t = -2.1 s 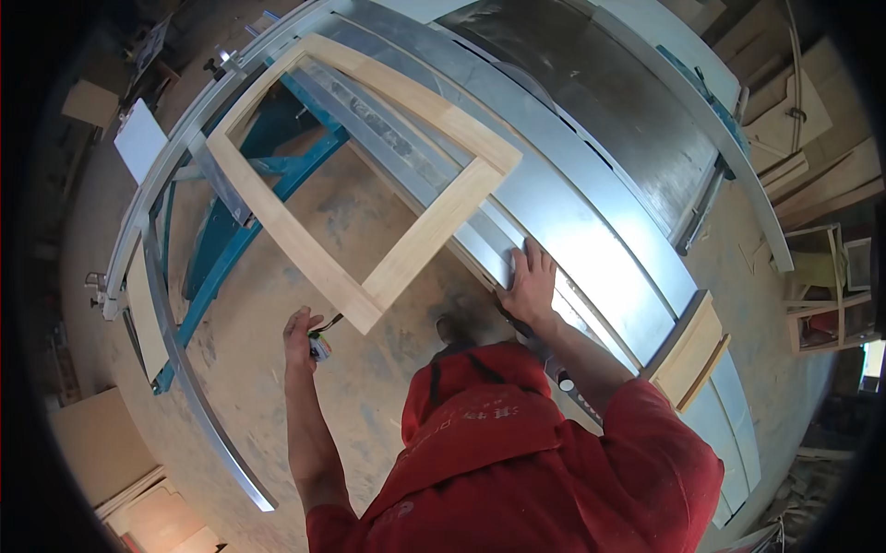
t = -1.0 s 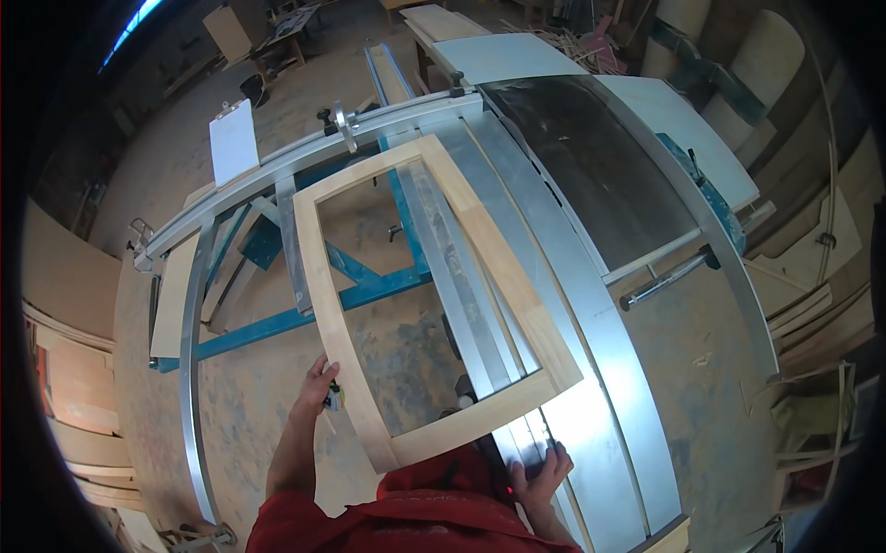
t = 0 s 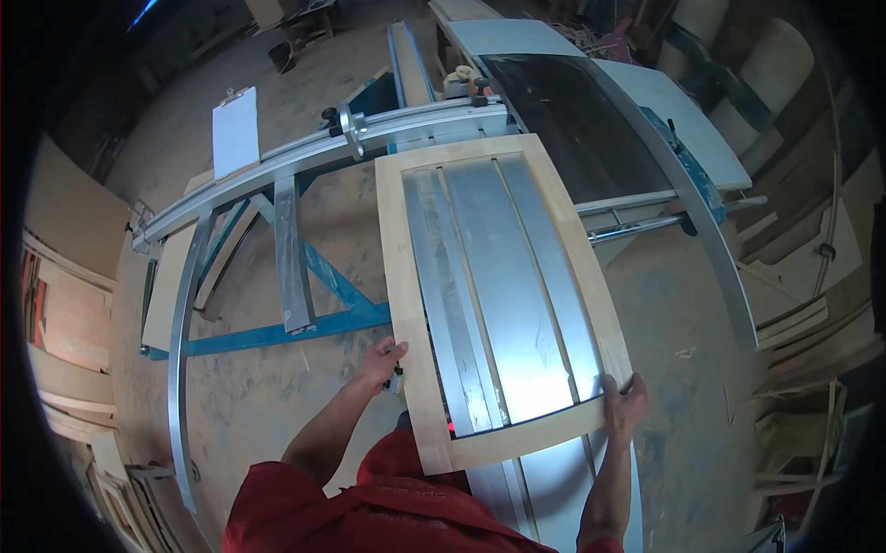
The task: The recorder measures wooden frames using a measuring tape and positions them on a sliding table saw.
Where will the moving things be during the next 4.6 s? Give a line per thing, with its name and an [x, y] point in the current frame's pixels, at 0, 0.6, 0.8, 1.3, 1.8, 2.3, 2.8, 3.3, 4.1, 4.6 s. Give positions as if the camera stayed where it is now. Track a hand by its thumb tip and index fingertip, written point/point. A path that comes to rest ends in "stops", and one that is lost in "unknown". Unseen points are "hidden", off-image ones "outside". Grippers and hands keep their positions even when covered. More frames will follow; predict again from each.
light wooden rectangular frame: [498, 293] [489, 290] [487, 290] [490, 284] [508, 272] [496, 291] stops
grey and green tape measure: [393, 377] [379, 372] [378, 370] [384, 369] [431, 408] [412, 471] hidden hidden [474, 522] [406, 478]
wooden push block jig: [534, 427] [534, 427] [534, 427] [534, 427] [534, 427] outside [618, 482] [586, 470] [587, 479] [587, 479]
left hand: [406, 346]/[405, 343] [389, 336]/[391, 346] [386, 335]/[388, 345] [395, 334]/[393, 345] [458, 372]/[460, 376] [435, 448]/[428, 453] [411, 504]/[401, 501] [351, 513]/[347, 507] [479, 532]/[488, 489] [411, 471]/[407, 477]
right hand: [612, 378]/[632, 379] [606, 370]/[616, 382] [600, 369]/[610, 379] [611, 360]/[620, 365] [675, 421]/[690, 414] outside [607, 464]/[612, 473] [570, 450]/[571, 461] [493, 512]/[496, 503] [634, 397]/[635, 398]

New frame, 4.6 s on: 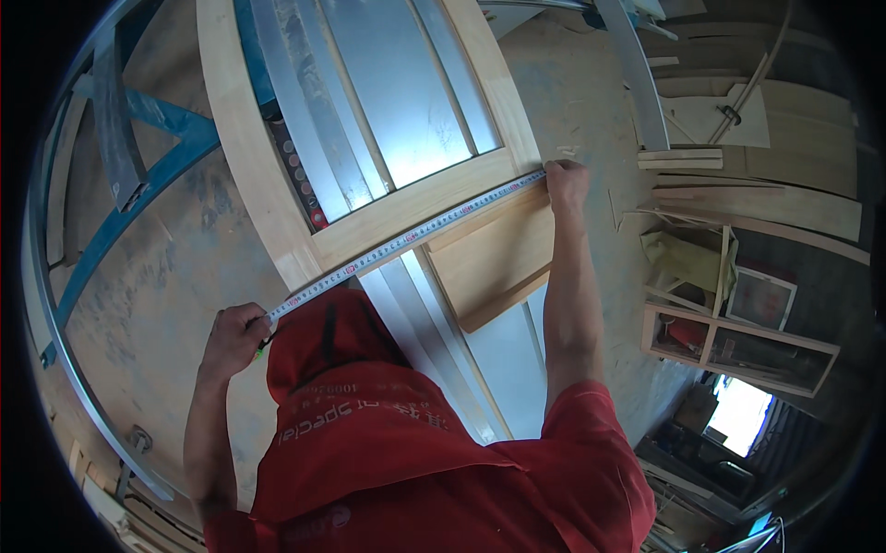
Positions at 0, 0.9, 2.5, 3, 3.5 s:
light wooden rectangular frame: [367, 104] [367, 104] [349, 110] [343, 115] [340, 116]
grey and green tape measure: [260, 336] [265, 355] [260, 368] stops
left hand: [264, 321]/[262, 333] [264, 342]/[268, 344] [263, 354]/[266, 353] stops
right hand: [551, 163]/[550, 165] [537, 187]/[547, 194] [479, 170]/[502, 157] stops

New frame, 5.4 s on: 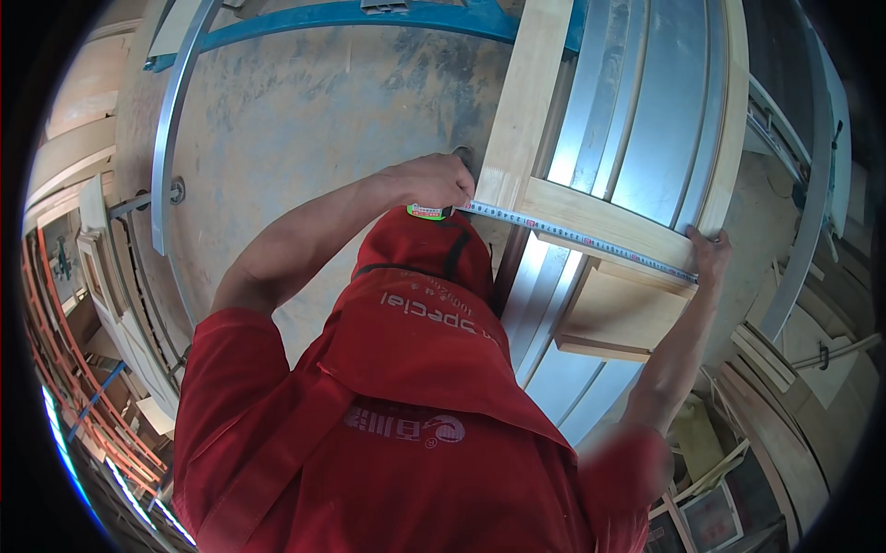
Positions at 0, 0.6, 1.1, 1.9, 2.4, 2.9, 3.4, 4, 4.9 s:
light wooden rectangular frame: [626, 97] [626, 97] [624, 98] [644, 100] [644, 100] [684, 68] [702, 79] [686, 65] [703, 113]
grey and green tape measure: [429, 209] [429, 210] [427, 211] [510, 198] [691, 158] [704, 174] stops
wooden push block jig: [620, 308] [620, 308] [620, 308] [620, 308] [628, 281] [638, 268] [640, 302] [654, 304] [648, 339]
right hand: [692, 227]/[703, 230] [691, 228]/[703, 232] [690, 228]/[702, 231] [746, 245]/[751, 250] [717, 289]/[723, 292] [724, 286]/[738, 285] [708, 364]/[718, 371] [740, 353]/[747, 349] [698, 316]/[716, 303]

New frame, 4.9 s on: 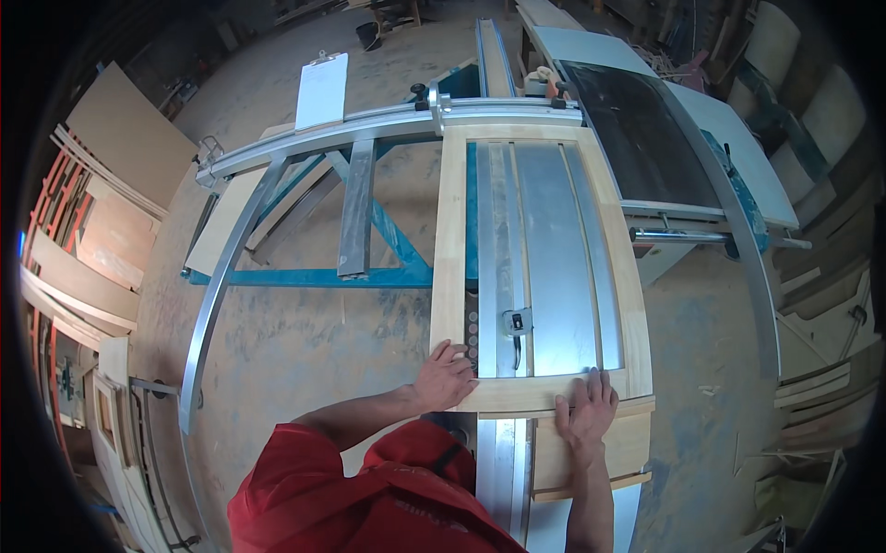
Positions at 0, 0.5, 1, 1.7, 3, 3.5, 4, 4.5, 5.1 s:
light wooden rectangular frame: [540, 256] [545, 253] [536, 239] [545, 230] [546, 232] [547, 236] [547, 244] [540, 240] [539, 240]
wooden push block jig: [595, 449] [595, 410] [594, 423] [605, 414] [607, 415] [603, 417] [600, 420] [586, 415] [579, 410]
metal sliding saw table with crosscut fence: [551, 339] [551, 339] [561, 319] [586, 310] [596, 322] [589, 339] [578, 351] [556, 340] [546, 342]
left hand: [475, 379]/[467, 373] [485, 394]/[483, 393] [488, 376]/[488, 380] [495, 369]/[494, 371] [504, 369]/[495, 365] [499, 372]/[493, 367] [496, 374]/[488, 367] [487, 367]/[480, 360] [485, 361]/[477, 356]
right hand: [559, 394]/[579, 377] [564, 359]/[585, 341] [558, 374]/[584, 351] [570, 367]/[595, 345] [576, 370]/[597, 350] [572, 375]/[593, 357] [565, 377]/[586, 360] [555, 369]/[576, 353] [549, 362]/[570, 345]

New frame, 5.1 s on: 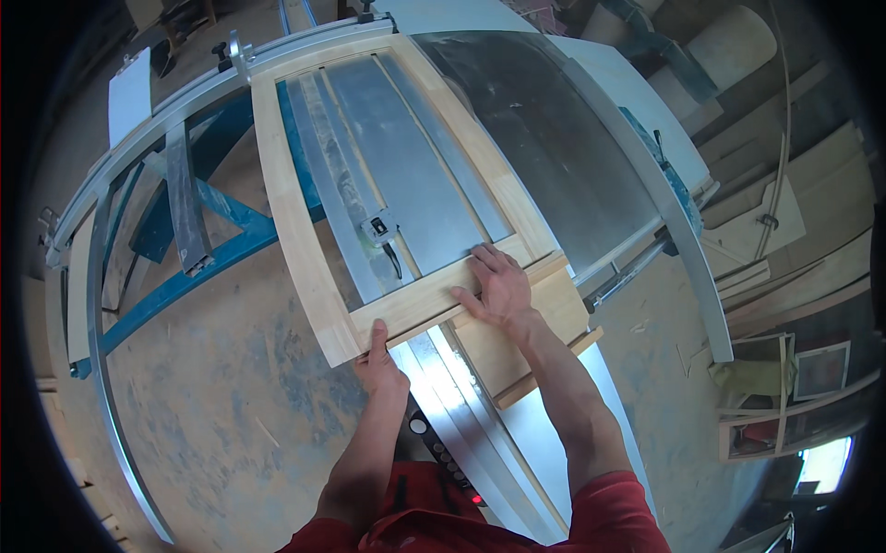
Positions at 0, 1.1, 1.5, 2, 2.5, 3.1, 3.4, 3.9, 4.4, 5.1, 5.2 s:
light wooden rectangular frame: [390, 169] [424, 189] [433, 186] [412, 184] [400, 173] [393, 158] [392, 157] [379, 152] [366, 187] stops
wooden push block jig: [519, 332] [563, 322] [581, 321] [565, 327] [569, 311] [603, 389] [631, 445] [646, 483] stops
metal sliding saw table with crosscut fence: [440, 263] [459, 277] [464, 278] [457, 280] [457, 299] [494, 316] [496, 321] [472, 312] [470, 344] [466, 333] [472, 329]
left hand: [379, 323]/[368, 322] [389, 314]/[387, 311] [394, 315]/[389, 310] [382, 315]/[387, 308] [386, 287]/[398, 287] [374, 268]/[380, 270] [338, 287]/[341, 291] [328, 263]/[311, 262] [313, 329]/[297, 326] [314, 315]/[298, 313] [313, 308]/[297, 308]
right hand: [455, 290]/[472, 260] [471, 285]/[486, 259] [475, 285]/[491, 258] [471, 284]/[485, 257] [496, 289]/[505, 296] [549, 390]/[556, 388] [586, 442]/[591, 444] [585, 459]/[605, 460] [575, 462]/[597, 462] [577, 450]/[598, 450] [576, 445]/[597, 445]

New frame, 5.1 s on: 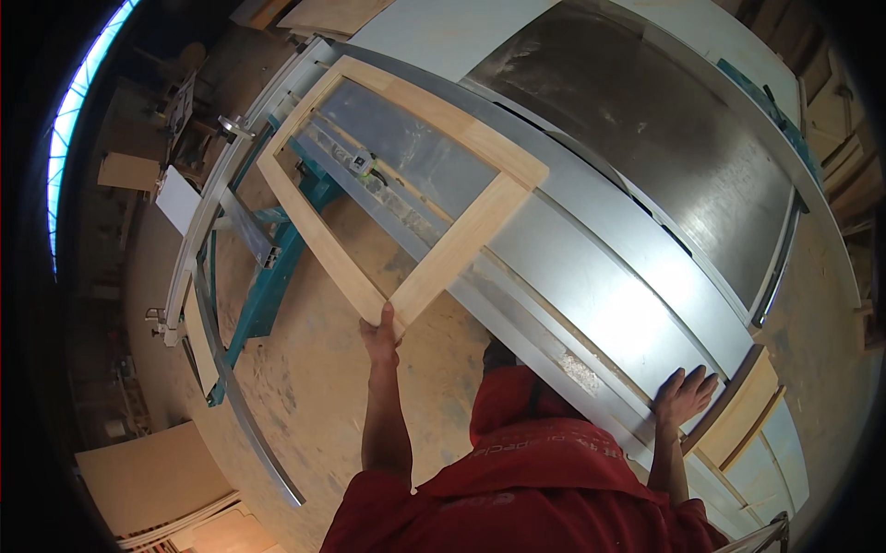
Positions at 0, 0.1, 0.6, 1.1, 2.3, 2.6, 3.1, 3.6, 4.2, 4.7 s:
light wooden rectangular frame: [392, 180] [389, 178] [390, 176] [422, 180] [713, 154] [716, 100] [682, 41] [659, 26] [626, 29] [614, 25]
metal sliding saw table with crosscut fence: [554, 270] [558, 264] [553, 253] [596, 232] stops
left hand: [387, 304]/[378, 307] [385, 299]/[376, 303] [392, 293]/[384, 294] [440, 300]/[448, 300] [608, 181]/[608, 180] [648, 140]/[634, 135] [623, 76]/[601, 69] [588, 51]/[572, 51] [571, 55]/[553, 50] [561, 59]/[540, 54]
right hand: [681, 371]/[705, 366] [679, 364]/[703, 360] [619, 325]/[639, 308] [527, 264]/[522, 262] [812, 308]/[800, 310] [816, 232]/[808, 236] [778, 139]/[779, 145] [748, 108]/[759, 112] [745, 123]/[754, 121] [737, 119]/[747, 118]

